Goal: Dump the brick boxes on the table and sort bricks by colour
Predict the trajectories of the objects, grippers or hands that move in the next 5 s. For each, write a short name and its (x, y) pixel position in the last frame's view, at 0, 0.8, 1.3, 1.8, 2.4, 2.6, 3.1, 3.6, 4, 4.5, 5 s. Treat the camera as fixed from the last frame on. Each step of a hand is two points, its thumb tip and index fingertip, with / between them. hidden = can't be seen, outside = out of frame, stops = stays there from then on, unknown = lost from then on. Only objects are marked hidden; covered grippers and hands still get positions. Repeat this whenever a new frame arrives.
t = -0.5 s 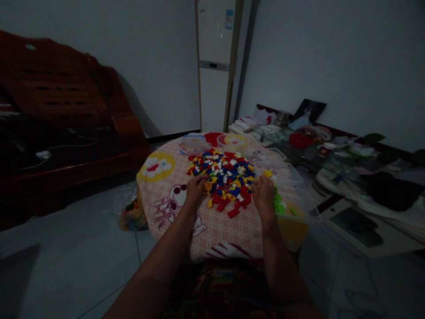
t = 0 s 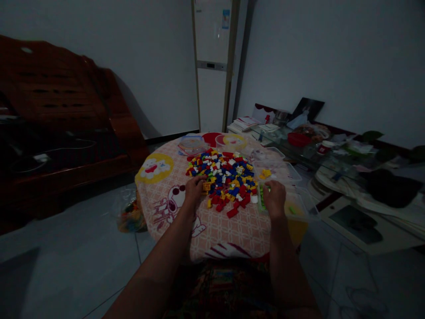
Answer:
right hand: (265, 187)/(262, 187) (239, 187)/(235, 185) (226, 186)/(228, 187) (231, 185)/(230, 184) (266, 187)/(265, 185) (259, 186)/(256, 184) (235, 191)/(232, 188) stops

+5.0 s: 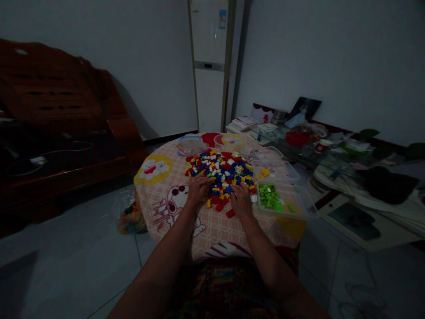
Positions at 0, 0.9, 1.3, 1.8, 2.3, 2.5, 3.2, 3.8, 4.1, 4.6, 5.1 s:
left hand: (205, 185)/(212, 182) (200, 184)/(205, 179) (199, 183)/(203, 177) (199, 184)/(204, 179) (199, 184)/(204, 180) (199, 184)/(204, 180) (201, 184)/(206, 177) (203, 186)/(209, 178) stops
right hand: (233, 193)/(228, 187) (233, 193)/(229, 187) (228, 188)/(224, 186) (214, 184)/(211, 185) (219, 181)/(217, 183) (229, 180)/(226, 183) (260, 181)/(256, 183) (218, 179)/(214, 175) (217, 179)/(212, 177) (220, 177)/(217, 177) (218, 182)/(216, 180)

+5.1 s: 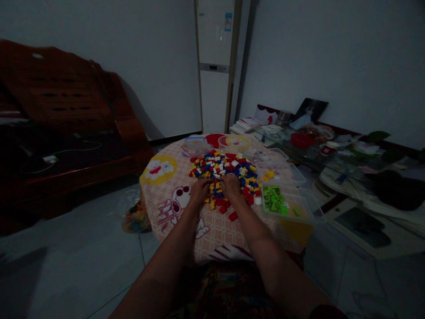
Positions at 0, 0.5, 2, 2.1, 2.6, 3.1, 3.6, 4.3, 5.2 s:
left hand: (206, 186)/(212, 181) (207, 185)/(213, 180) (215, 183)/(214, 180) (215, 183)/(214, 180) (215, 180)/(214, 180) (209, 178)/(209, 180) (213, 183)/(213, 181) stops
right hand: (222, 183)/(220, 181) (257, 182)/(255, 182) (238, 189)/(234, 189) (238, 190)/(234, 190) (238, 190)/(234, 191) (238, 190)/(234, 191) (238, 190)/(233, 191) (230, 190)/(227, 189) (261, 187)/(258, 188)

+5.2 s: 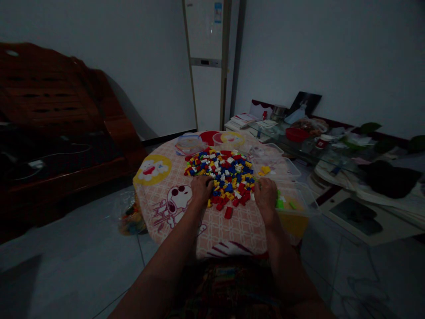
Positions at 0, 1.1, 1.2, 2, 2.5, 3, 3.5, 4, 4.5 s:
left hand: (211, 182)/(213, 180) (215, 184)/(216, 182) (218, 185)/(219, 184) (226, 190)/(228, 192) (211, 179)/(213, 179) (213, 179)/(213, 177) (212, 178)/(212, 178) (209, 176)/(209, 176) (231, 176)/(233, 175)
right hand: (257, 183)/(254, 184) (229, 193)/(225, 193) (229, 193)/(225, 191) (229, 193)/(225, 192) (233, 192)/(229, 189) (262, 182)/(259, 180) (238, 193)/(233, 191) (239, 195)/(234, 193) (239, 195)/(236, 199)

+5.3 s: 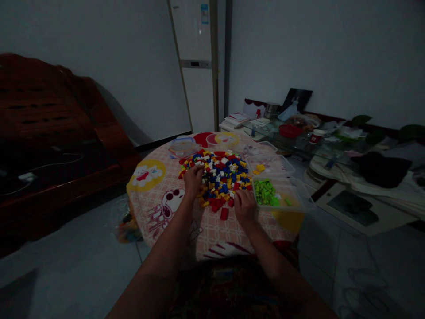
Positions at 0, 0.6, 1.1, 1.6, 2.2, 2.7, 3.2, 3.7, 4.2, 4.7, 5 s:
left hand: (201, 172)/(206, 169) (188, 184)/(192, 181) stops
right hand: (236, 195)/(232, 194) (207, 191)/(206, 186) (226, 184)/(223, 183) (227, 181)/(226, 183) (226, 183)/(225, 185) (243, 176)/(242, 176) (258, 178)/(256, 177) (226, 183)/(226, 187) (227, 182)/(225, 187) (258, 179)/(254, 183) (252, 180)/(249, 184)

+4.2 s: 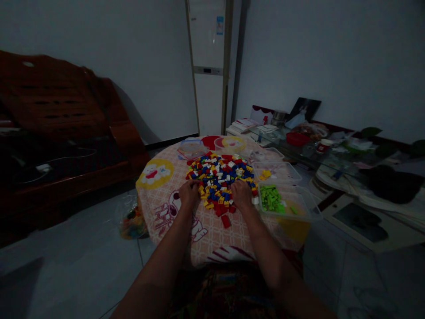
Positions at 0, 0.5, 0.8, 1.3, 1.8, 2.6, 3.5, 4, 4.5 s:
small yellow brick: hidden hidden hidden hidden hidden (241, 191) (241, 190) (240, 190) (264, 173)
right hand: (233, 185)/(231, 190) (264, 185)/(260, 188) (259, 185)/(255, 188) (234, 184)/(236, 189) (233, 186)/(233, 190) (257, 185)/(254, 190) (243, 196)/(241, 199) (242, 197)/(239, 196) (264, 178)/(263, 175)

